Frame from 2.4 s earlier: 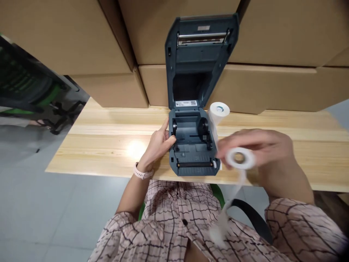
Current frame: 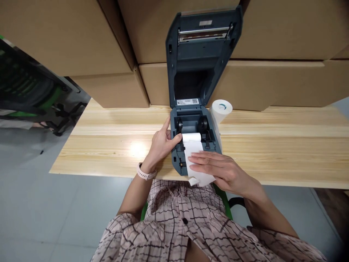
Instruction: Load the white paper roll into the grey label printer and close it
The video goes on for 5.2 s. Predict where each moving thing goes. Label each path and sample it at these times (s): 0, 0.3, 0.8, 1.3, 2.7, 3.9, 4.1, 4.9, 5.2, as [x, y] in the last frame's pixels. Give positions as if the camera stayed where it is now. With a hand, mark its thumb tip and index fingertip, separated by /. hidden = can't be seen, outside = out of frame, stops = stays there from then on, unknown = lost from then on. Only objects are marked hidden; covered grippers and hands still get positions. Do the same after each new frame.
grey label printer: [195, 108] [195, 108] [195, 108] [195, 108] [193, 142] [204, 144] [197, 121] [194, 112] [194, 112]
small white paper roll: [191, 138] [193, 138] [194, 138] [194, 140] [194, 140] [194, 140] [194, 140] [193, 135] [221, 141]
left hand: [181, 134]/[172, 115] [182, 134]/[172, 115] [182, 133]/[171, 115] [206, 191]/[214, 165] [176, 181]/[180, 166] [164, 134]/[160, 123] [183, 136]/[170, 113] [182, 135]/[172, 109] [178, 136]/[172, 107]
right hand: [210, 166]/[190, 168] [211, 167]/[190, 169] [210, 169]/[191, 170] [255, 138]/[235, 123] [214, 160]/[198, 146] [251, 141]/[249, 69] [253, 30]/outside [186, 139]/[190, 140] [227, 146]/[205, 130]

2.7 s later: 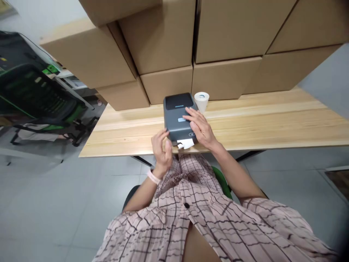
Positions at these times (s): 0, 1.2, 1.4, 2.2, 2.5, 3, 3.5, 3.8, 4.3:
grey label printer: [180, 119] [179, 107] [180, 102] [178, 97] stops
large white paper roll: [201, 101] [201, 101] [201, 101] [201, 101] [201, 101] [201, 101] [199, 97] [191, 98] [180, 112]
small white paper roll: [180, 115] [180, 115] [180, 115] [179, 113] [192, 107] [220, 110] stops
left hand: [167, 139]/[171, 133] [159, 114]/[157, 109] [172, 115]/[164, 104] [173, 116]/[165, 101] [170, 117]/[165, 98] stops
right hand: [191, 122]/[181, 116] [193, 92]/[186, 61] [184, 45]/[181, 22] [175, 116]/[179, 119] [195, 110]/[183, 104] [220, 112]/[216, 102] [201, 102]/[194, 99] [196, 106]/[184, 100] [178, 121]/[177, 114]

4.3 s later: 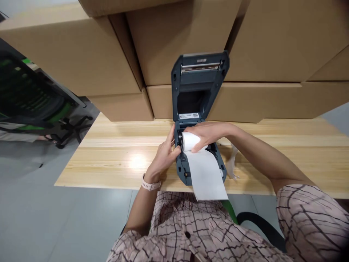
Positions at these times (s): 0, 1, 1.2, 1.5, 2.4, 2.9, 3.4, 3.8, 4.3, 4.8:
grey label printer: [196, 124] [196, 124] [196, 124] [196, 124] [199, 126] [196, 147] [196, 144] [201, 147] stops
left hand: [182, 148]/[176, 123] [179, 146]/[179, 126] [179, 146]/[180, 126] [178, 146]/[179, 127] [196, 187]/[211, 188] [190, 200]/[195, 185] [186, 177]/[197, 160] [196, 191]/[195, 207] [175, 185]/[185, 195] [184, 181]/[172, 157]
right hand: [192, 153]/[189, 140] [198, 174]/[189, 161] [199, 176]/[191, 164] [195, 176]/[190, 165] [242, 66]/[214, 80] [206, 163]/[192, 150] [199, 174]/[187, 152] [212, 166]/[195, 146] [203, 172]/[197, 160] [229, 164]/[221, 141]

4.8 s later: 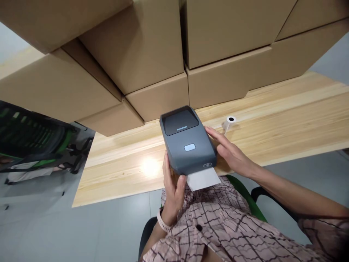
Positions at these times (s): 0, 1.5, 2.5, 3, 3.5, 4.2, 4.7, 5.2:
grey label printer: [188, 140] [178, 118] stops
large white paper roll: hidden [181, 134] [206, 111] stops
small white paper roll: [230, 122] [230, 122] [230, 122] [230, 122] [184, 143] stops
left hand: [181, 175]/[165, 156] [171, 145]/[163, 126] [170, 146]/[163, 126] [170, 146]/[164, 126] [171, 146]/[163, 125] [172, 143]/[162, 125] [175, 141]/[164, 125] [176, 141]/[164, 125]
right hand: [215, 147]/[204, 129] [182, 142]/[164, 127] [206, 115]/[199, 93] [232, 130]/[223, 128] [178, 149]/[165, 140] [188, 158]/[183, 153] [189, 163]/[184, 158] [188, 163]/[181, 160]

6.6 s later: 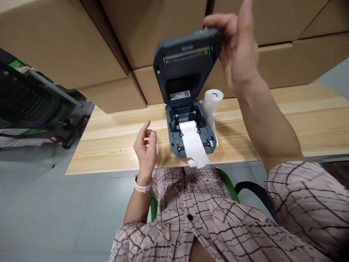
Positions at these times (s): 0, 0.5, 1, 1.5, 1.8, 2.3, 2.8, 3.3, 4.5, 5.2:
grey label printer: hidden [190, 126] [189, 130] [190, 132] [190, 132] [188, 112] [185, 101] stops
large white paper roll: [213, 100] [213, 100] [213, 100] [213, 100] [213, 100] [213, 100] [213, 100] [213, 100] [211, 101] [186, 120]
small white paper roll: [188, 126] [188, 126] [188, 126] [188, 126] [188, 126] [188, 126] [188, 126] [186, 123] [236, 119] [236, 119]
left hand: [154, 131]/[150, 120] [183, 146]/[186, 129] [178, 165]/[181, 160] [204, 155]/[199, 165] [173, 162]/[175, 164] [170, 123]/[162, 113] [180, 124]/[171, 105] [177, 125]/[167, 105] [175, 126]/[167, 104] [173, 127]/[166, 103]

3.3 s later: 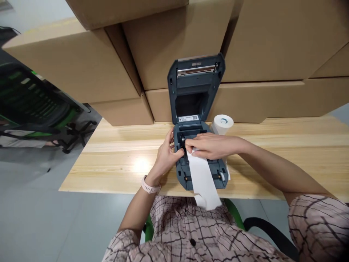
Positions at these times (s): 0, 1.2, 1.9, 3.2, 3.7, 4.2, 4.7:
grey label printer: [196, 127] [196, 127] [196, 127] [196, 127] [196, 127] [189, 120] [200, 147]
large white paper roll: [221, 126] [220, 126] [195, 145] [194, 142] [194, 142] [194, 142] hidden
small white paper roll: [195, 148] [248, 148] stops
left hand: [185, 150]/[176, 127] [182, 150]/[176, 126] [180, 151]/[175, 126] [182, 150]/[178, 128] [194, 169]/[200, 151] [212, 207]/[224, 186] [180, 207]/[179, 180]
right hand: [192, 153]/[193, 154] [221, 135]/[212, 121] [196, 156]/[190, 143] [196, 188]/[187, 163] [204, 197]/[195, 176] [233, 27]/[200, 57] [241, 171]/[204, 148]

